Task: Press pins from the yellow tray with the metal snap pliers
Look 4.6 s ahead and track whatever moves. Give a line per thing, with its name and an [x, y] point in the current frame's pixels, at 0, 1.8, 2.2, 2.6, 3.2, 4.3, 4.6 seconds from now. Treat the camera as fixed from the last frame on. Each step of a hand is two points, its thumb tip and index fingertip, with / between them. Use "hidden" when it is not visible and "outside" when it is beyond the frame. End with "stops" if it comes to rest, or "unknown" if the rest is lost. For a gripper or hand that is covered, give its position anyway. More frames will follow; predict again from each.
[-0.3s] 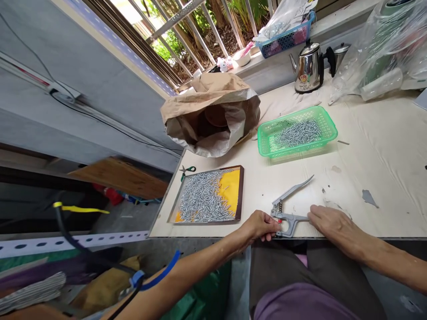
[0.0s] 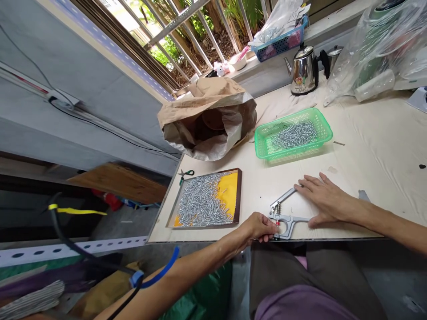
metal snap pliers: [287, 219] [282, 224] [273, 226] [275, 218] [286, 218] stops
left hand: [286, 230]/[273, 234] [324, 245]/[330, 240] [217, 194]/[220, 194] [230, 191]/[234, 192] [276, 225]/[277, 227] [283, 227]/[273, 235] [283, 226]/[274, 235]
right hand: [307, 221]/[295, 186] [278, 209]/[282, 215] [262, 209]/[265, 217] [285, 189]/[287, 191] [315, 222]/[307, 232] [314, 224]/[304, 230] [302, 223]/[300, 217]

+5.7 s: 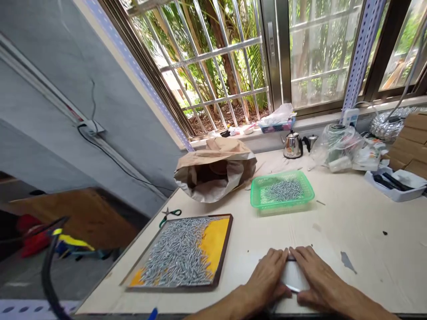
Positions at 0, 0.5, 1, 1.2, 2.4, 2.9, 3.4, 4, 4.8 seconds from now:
metal snap pliers: [290, 280] [293, 270] [274, 274] [273, 281] [269, 275] stops
left hand: [287, 296]/[291, 251] [291, 277]/[291, 270] [301, 292]/[307, 288] outside [207, 241]/[210, 242] [216, 227]/[218, 232] [212, 228]/[212, 232] [199, 232]/[198, 234] [204, 233]/[205, 241]
right hand: [304, 293]/[287, 252] [300, 275]/[294, 263] [283, 248]/[281, 254] [264, 277]/[268, 288] [295, 243]/[285, 225] unknown

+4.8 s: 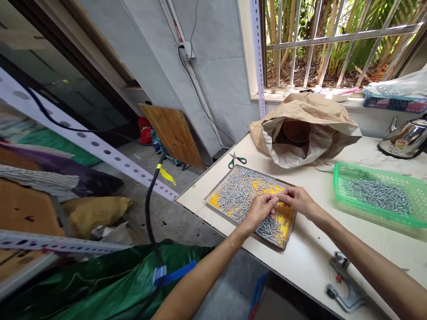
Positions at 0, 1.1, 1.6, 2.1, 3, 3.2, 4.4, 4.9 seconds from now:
left hand: [281, 197]/[278, 204] [283, 203]/[279, 208] [276, 202]/[276, 199] [276, 204]/[277, 199] [280, 205]/[278, 209] [256, 191]/[259, 186] unknown
right hand: [279, 194]/[279, 199] [279, 198]/[277, 201] [284, 216]/[280, 219] unknown

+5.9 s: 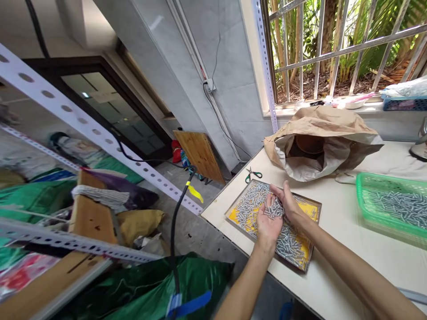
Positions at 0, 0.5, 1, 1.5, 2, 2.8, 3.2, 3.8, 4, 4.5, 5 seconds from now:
left hand: [265, 203]/[268, 193] [261, 200]/[264, 189] [265, 200]/[271, 187] [258, 201]/[266, 190] [257, 198]/[268, 188] [282, 204]/[287, 205] [286, 246]/[290, 225] [276, 212]/[277, 211] [276, 213]/[277, 214] [281, 219]/[280, 211] [292, 227]/[296, 229]
right hand: [286, 181]/[268, 184] [288, 182]/[268, 184] [263, 194]/[265, 183] [276, 192]/[270, 191] [277, 211]/[275, 214] [284, 206]/[287, 213] [298, 234]/[295, 232] [295, 252]/[293, 253] [296, 240]/[294, 247] [294, 246]/[292, 251] [289, 230]/[296, 234]

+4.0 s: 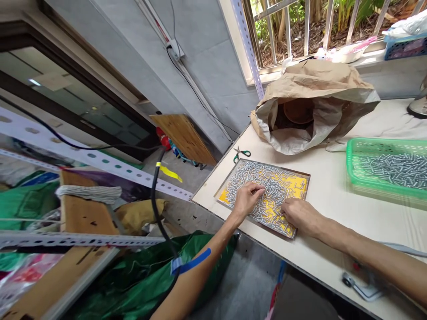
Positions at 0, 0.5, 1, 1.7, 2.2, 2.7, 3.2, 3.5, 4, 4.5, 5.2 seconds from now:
left hand: [264, 189]/[266, 190] [270, 194]/[268, 187] [278, 202]/[283, 203] [265, 201]/[270, 199] [273, 203]/[271, 209] [259, 192]/[256, 197] [263, 194]/[260, 198] [269, 198]/[266, 203] [259, 201]/[257, 207] [257, 199]/[259, 198] [257, 194]/[258, 188]
right hand: [286, 212]/[284, 218] [283, 218]/[281, 222] [275, 205]/[283, 207] [275, 211]/[277, 214] [273, 199]/[274, 204] [269, 210]/[261, 210] [268, 193]/[262, 193] [266, 194]/[263, 198] [261, 200]/[258, 204] [266, 202]/[263, 207] [262, 193]/[260, 194]

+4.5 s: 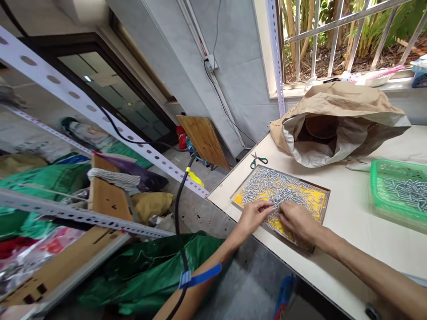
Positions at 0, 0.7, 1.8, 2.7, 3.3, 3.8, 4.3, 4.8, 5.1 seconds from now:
metal snap pliers: [384, 309] [384, 309] [384, 309] [399, 309] [383, 306] [377, 310] [374, 308] [372, 305] [390, 317]
left hand: [276, 206]/[276, 206] [277, 201]/[277, 196] [305, 220]/[300, 220] [376, 298]/[366, 301] [395, 314]/[365, 308] [382, 319]/outside [383, 319]/[360, 319] [366, 311]/[356, 314] outside/[425, 305]
right hand: [282, 211]/[280, 216] [281, 201]/[279, 202] [316, 206]/[305, 207] outside outside outside outside/[426, 281] outside outside

